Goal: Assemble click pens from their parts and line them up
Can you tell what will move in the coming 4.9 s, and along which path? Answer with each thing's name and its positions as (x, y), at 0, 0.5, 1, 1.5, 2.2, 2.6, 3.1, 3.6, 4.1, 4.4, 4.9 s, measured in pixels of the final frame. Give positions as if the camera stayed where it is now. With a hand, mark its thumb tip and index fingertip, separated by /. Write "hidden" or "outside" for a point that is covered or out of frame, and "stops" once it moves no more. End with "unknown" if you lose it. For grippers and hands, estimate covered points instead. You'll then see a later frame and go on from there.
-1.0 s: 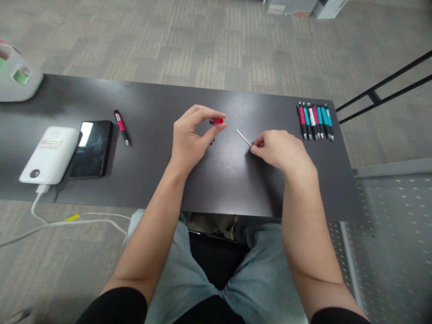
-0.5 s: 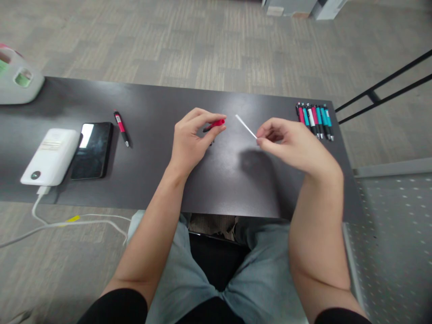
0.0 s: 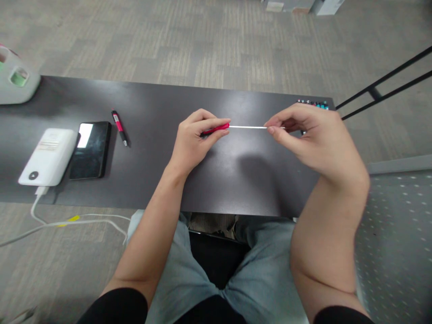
red click pen barrel: (217, 129) (225, 131) (225, 130) (194, 119) (205, 131) (213, 137) (213, 136) (212, 136) (212, 134) (201, 121) (196, 116)
white ink refill: (248, 128) (239, 122) (233, 111) (197, 97) (213, 118) (224, 127) (223, 126) (223, 126) (220, 124) (208, 104) (201, 97)
small pen spring: hidden hidden hidden hidden (220, 134) (235, 115) (233, 116) (232, 116) (225, 118) (210, 98) (203, 92)
left hand: (225, 130)/(229, 123) (234, 136)/(232, 130) (238, 131)/(228, 128) (203, 115)/(199, 111) (213, 134)/(209, 131) (219, 141)/(218, 138) (218, 141)/(218, 138) (217, 140)/(217, 137) (218, 139)/(216, 137) (207, 124)/(204, 120) (201, 119)/(199, 113)
right hand: (265, 129)/(267, 133) (237, 122)/(241, 109) (217, 110)/(229, 103) (214, 141)/(212, 133) (213, 137)/(220, 133) (224, 110)/(238, 112) (226, 110)/(237, 112) (227, 112)/(237, 112) (210, 127)/(225, 115) (208, 138)/(217, 123) (201, 149)/(207, 131)

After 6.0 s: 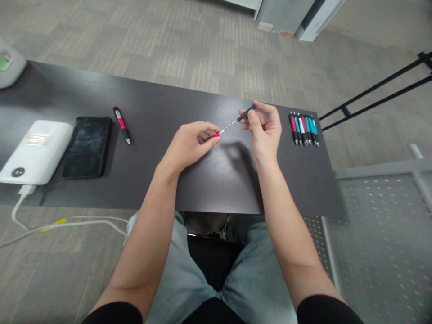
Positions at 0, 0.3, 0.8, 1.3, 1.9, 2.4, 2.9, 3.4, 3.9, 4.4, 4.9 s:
red click pen barrel: (215, 136) (214, 135) (214, 134) (212, 134) (210, 135) (209, 134) (209, 135) (208, 134) (206, 134) (208, 134) (202, 124)
black pen grip section: (246, 113) (241, 116) (234, 120) (227, 126) (225, 133) (225, 132) (223, 134) (225, 132) (223, 133) (222, 133) (217, 118)
left hand: (220, 140)/(220, 138) (219, 140)/(220, 137) (218, 138)/(220, 136) (222, 138)/(215, 135) (221, 137)/(216, 137) (221, 136)/(216, 136) (221, 137)/(215, 138) (220, 137)/(216, 137) (219, 135)/(216, 139) (220, 136)/(215, 139) (213, 124)/(208, 126)
right hand: (246, 107)/(246, 103) (236, 111)/(240, 105) (232, 113)/(237, 112) (226, 119)/(233, 122) (220, 122)/(237, 135) (223, 121)/(234, 140) (218, 127)/(233, 141) (223, 125)/(232, 141) (216, 129)/(235, 141) (217, 127)/(236, 141) (214, 126)/(226, 136)

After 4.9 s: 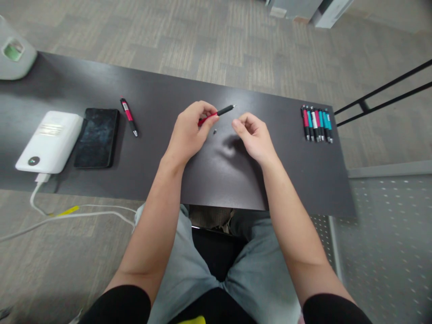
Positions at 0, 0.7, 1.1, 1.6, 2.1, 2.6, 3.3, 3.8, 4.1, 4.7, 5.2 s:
red click pen barrel: (209, 117) (208, 124) (208, 126) (211, 127) (212, 129) (214, 127) (216, 126) (215, 125) (235, 116) (301, 114) (303, 117)
black pen grip section: (225, 111) (224, 119) (226, 122) (227, 126) (229, 128) (231, 124) (232, 124) (232, 126) (253, 117) hidden hidden
silver pen tip: (215, 131) (244, 115) (236, 119) (234, 125) (235, 128) (239, 122) (241, 122) hidden hidden hidden hidden
left hand: (221, 117)/(216, 119) (216, 124)/(217, 124) (219, 125)/(221, 126) (221, 129)/(223, 129) (223, 131)/(224, 132) (222, 127)/(219, 132) (225, 127)/(220, 132) (224, 128)/(221, 130) (220, 130)/(214, 108) (219, 130)/(213, 125) (219, 131)/(213, 126)
right hand: (222, 119)/(233, 130) (237, 112)/(241, 114) (231, 120)/(236, 119) (226, 118)/(236, 132) (224, 118)/(238, 133) (231, 117)/(239, 128) (232, 115)/(238, 126) (229, 116)/(238, 126) (252, 113)/(262, 119) (305, 129)/(310, 125) (301, 132)/(306, 129)

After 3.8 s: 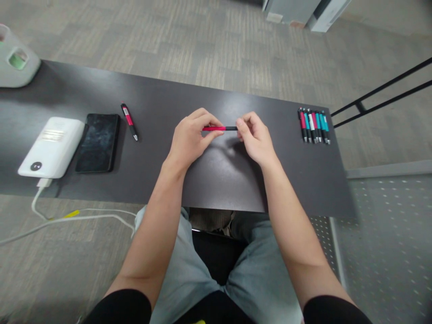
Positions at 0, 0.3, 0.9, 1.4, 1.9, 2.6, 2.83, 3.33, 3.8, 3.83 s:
red click pen barrel: (215, 129) (234, 119) (299, 116) (301, 119) (302, 119) (300, 118) (302, 121) stops
black pen grip section: (231, 129) (251, 120) hidden hidden hidden hidden (305, 134) stops
left hand: (223, 131)/(220, 133) (219, 132)/(213, 111) (218, 133)/(212, 128) (219, 134)/(213, 129) (218, 134)/(212, 130) (217, 132)/(211, 129) (215, 130)/(211, 130) (184, 126)/(188, 115) (158, 128)/(160, 121) (158, 128)/(159, 121)
right hand: (228, 119)/(237, 129) (250, 116)/(261, 122) (304, 131)/(309, 127) (299, 134)/(304, 131) (297, 134)/(304, 132) (295, 132)/(302, 132) (257, 145)/(258, 148) (238, 163)/(243, 167) (238, 163)/(248, 166) (238, 163)/(248, 166)

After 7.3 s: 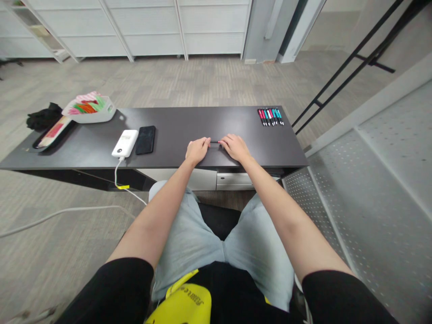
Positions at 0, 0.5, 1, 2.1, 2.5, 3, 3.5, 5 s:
silver pen tip: hidden (210, 141) (197, 131) stops
left hand: (209, 139)/(208, 149) (207, 138)/(208, 147) (194, 135)/(199, 133) (210, 145)/(212, 140) (213, 147)/(217, 147) (212, 148)/(212, 152) (211, 147)/(207, 154) (209, 145)/(209, 153)

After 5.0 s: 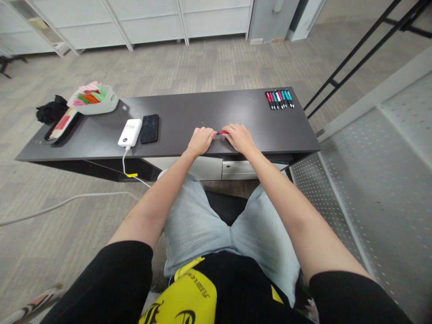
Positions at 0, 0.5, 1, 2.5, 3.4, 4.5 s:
red click pen with label: (224, 133) (225, 133) (229, 132) (232, 131) stops
black pen grip section: (218, 133) (217, 133) (217, 131) (210, 127) (197, 118) (208, 121)
left hand: (214, 133)/(214, 141) (214, 133)/(213, 141) (213, 131)/(214, 137) (209, 129)/(206, 127) (198, 118)/(194, 118) (204, 118)/(208, 113)
right hand: (223, 132)/(220, 134) (223, 134)/(220, 133) (226, 132)/(224, 133) (230, 131)/(227, 132) stops

